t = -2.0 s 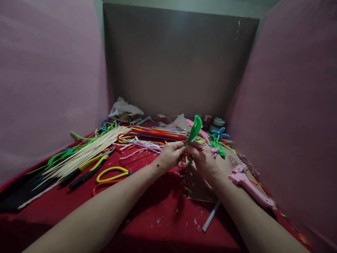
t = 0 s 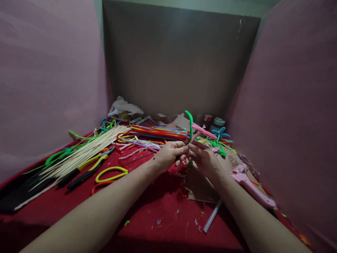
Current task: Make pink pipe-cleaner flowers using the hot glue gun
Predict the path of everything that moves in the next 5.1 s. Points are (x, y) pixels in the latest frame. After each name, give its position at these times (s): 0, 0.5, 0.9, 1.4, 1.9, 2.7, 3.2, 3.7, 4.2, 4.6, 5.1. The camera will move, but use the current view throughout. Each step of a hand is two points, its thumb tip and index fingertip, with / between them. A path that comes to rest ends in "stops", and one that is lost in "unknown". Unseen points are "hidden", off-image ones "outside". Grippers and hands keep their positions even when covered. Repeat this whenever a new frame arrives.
left hand: (192, 148)/(188, 155) (193, 149)/(190, 155) (185, 150)/(185, 156) (193, 146)/(190, 155) (189, 149)/(190, 149) (192, 146)/(191, 151) (190, 150)/(189, 155) (188, 148)/(186, 155) (191, 146)/(189, 154) (192, 147)/(189, 155) (189, 148)/(186, 155)

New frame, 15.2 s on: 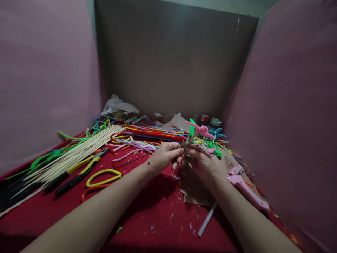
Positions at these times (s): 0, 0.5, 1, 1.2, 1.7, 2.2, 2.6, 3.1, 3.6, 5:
pink pipe-cleaner flower with green leaf: (193, 136) (193, 137) (194, 135) (193, 135) (194, 138) (194, 137) (195, 138) (193, 133) (198, 135) (184, 137)
right hand: (186, 151)/(185, 147) (185, 150)/(182, 147) (186, 149)/(182, 148) (185, 149)/(182, 149) (184, 149)/(182, 151) (184, 150)/(183, 153) (185, 149)/(183, 153) (185, 148)/(179, 147) (187, 147)/(183, 147) (175, 156)/(172, 156)

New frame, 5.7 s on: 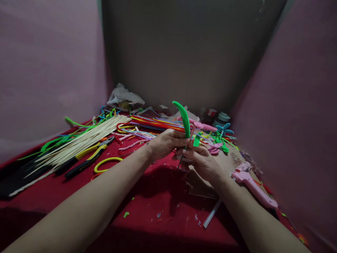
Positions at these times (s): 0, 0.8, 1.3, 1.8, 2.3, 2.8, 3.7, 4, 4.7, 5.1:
pink pipe-cleaner flower with green leaf: (190, 129) (186, 130) (189, 130) (190, 130) (191, 130) (189, 128) (189, 128) (182, 127) (180, 135) (182, 136)
left hand: (192, 141)/(191, 147) (191, 140)/(185, 145) (191, 139)/(190, 146) (195, 144)/(188, 146) (194, 143)/(188, 147) (195, 144)/(192, 145) (195, 144)/(190, 141) (190, 141)/(187, 142) (189, 146)/(179, 150) (184, 146)/(178, 150)
right hand: (184, 152)/(179, 154) (186, 147)/(180, 150) (185, 151)/(177, 155) (185, 148)/(180, 154) (184, 149)/(178, 151) (186, 147)/(180, 153) (185, 148)/(181, 154) (186, 145)/(186, 158) (184, 151)/(185, 161) (182, 149)/(182, 160)

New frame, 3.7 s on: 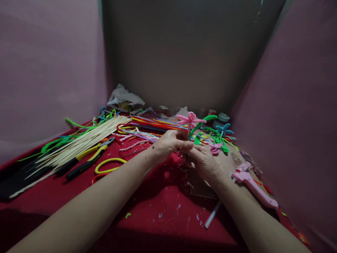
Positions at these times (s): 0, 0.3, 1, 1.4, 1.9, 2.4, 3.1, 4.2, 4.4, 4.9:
pink pipe-cleaner flower with green leaf: (190, 128) (183, 127) (181, 135) (182, 137) (180, 139) (180, 140) (180, 140) (181, 139) (181, 140) (179, 144)
scissors with red and yellow handles: (111, 169) (111, 169) (111, 169) (111, 169) (123, 172) (138, 181) (161, 198) (166, 183) (163, 186) (162, 195)
left hand: (196, 144)/(191, 142) (191, 142)/(188, 142) (190, 146)/(180, 150) (185, 147)/(178, 151) (123, 171)/(123, 172) (145, 190)/(147, 181) (169, 210)/(171, 220) (176, 189)/(170, 187) (170, 194)/(167, 194) (163, 201)/(161, 202)
right hand: (186, 148)/(182, 155) (187, 145)/(187, 158) (185, 151)/(186, 161) (183, 149)/(183, 160) (184, 156)/(183, 161) (184, 158)/(183, 161) (185, 157)/(182, 161) (186, 158)/(185, 163) (189, 154)/(187, 157) (186, 156)/(181, 161)

